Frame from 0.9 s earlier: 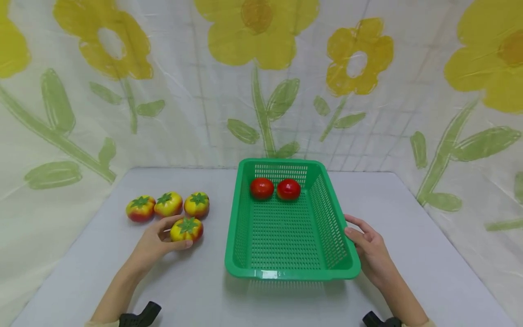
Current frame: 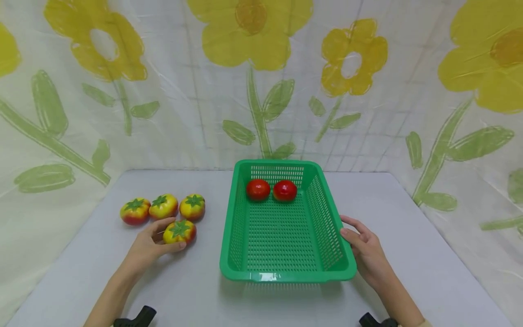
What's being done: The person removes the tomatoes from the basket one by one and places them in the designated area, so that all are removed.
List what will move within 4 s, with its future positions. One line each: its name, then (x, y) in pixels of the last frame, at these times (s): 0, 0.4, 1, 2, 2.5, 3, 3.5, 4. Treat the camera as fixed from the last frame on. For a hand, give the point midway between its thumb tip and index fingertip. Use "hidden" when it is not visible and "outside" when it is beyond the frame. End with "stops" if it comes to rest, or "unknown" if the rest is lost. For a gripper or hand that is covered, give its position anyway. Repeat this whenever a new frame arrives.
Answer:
left hand: (176, 230) (177, 229) (176, 228) (169, 222) (168, 222) (166, 220) (164, 218) (182, 199)

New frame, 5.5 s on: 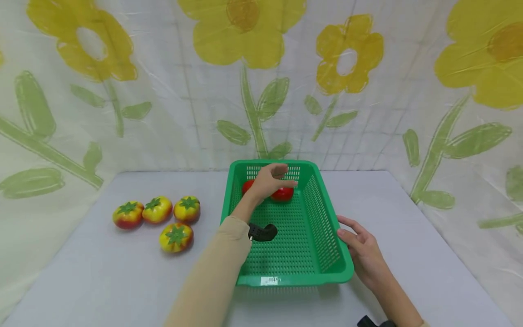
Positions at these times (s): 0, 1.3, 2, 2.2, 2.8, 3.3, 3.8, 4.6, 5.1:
red and yellow tomato: (282, 192) (291, 194) (296, 198) (296, 201) (298, 204) (301, 208) stops
left hand: (288, 174) (293, 187) (292, 191) (291, 194) (294, 199) (297, 204) (299, 209) (303, 208) (305, 205)

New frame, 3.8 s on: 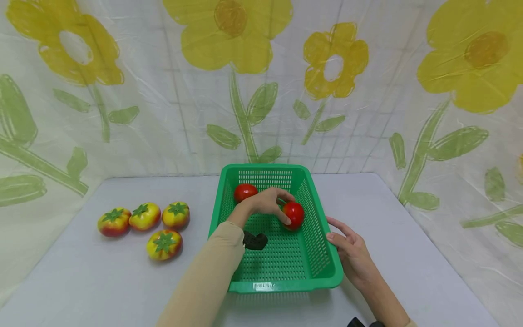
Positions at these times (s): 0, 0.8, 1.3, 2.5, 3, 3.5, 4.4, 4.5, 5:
red and yellow tomato: (292, 215) (293, 216) (294, 213) (295, 206) (295, 204) (295, 202) (296, 198) (295, 197) (294, 181)
left hand: (290, 212) (293, 211) (295, 208) (295, 202) (296, 201) (296, 199) (296, 194) (296, 193) (294, 179)

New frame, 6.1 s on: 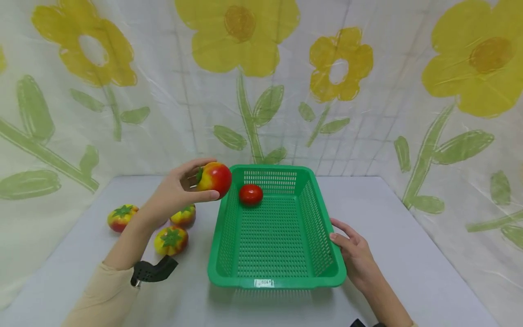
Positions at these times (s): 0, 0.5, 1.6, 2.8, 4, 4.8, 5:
red and yellow tomato: (214, 181) (171, 203) (133, 227) (138, 238) (140, 239) (140, 239) hidden
left hand: (212, 177) (171, 200) (129, 223) (132, 229) (125, 224) (143, 209) (179, 195)

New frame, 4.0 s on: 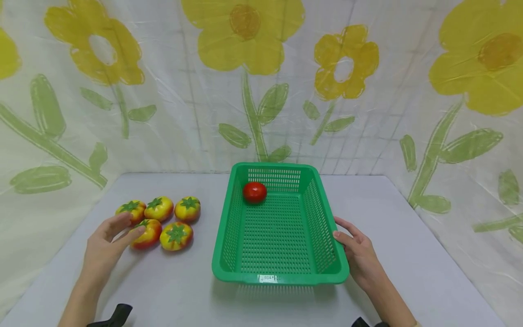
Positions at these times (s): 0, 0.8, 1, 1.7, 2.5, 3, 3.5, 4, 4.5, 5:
red and yellow tomato: (254, 193) (254, 193) (254, 193) (254, 193) (254, 193) (256, 200) (256, 202) (253, 205) (255, 209) (256, 217)
left hand: (132, 220) (150, 206) (185, 193) (253, 186) (264, 191) (263, 192) (264, 193) (260, 195) (262, 196) (261, 205)

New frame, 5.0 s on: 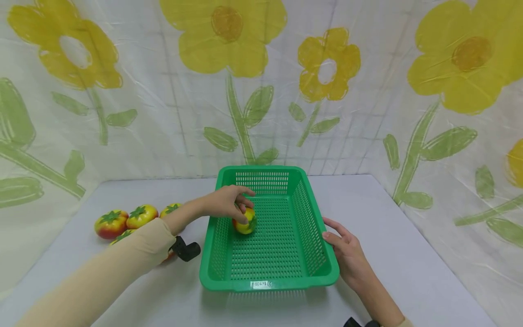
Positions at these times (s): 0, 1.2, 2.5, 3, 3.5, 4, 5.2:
red and yellow tomato: (244, 221) (247, 221) (251, 221) (254, 218) (249, 210) (230, 184) (169, 212)
left hand: (249, 208) (249, 213) (249, 216) (250, 213) (243, 204) (217, 182) (151, 214)

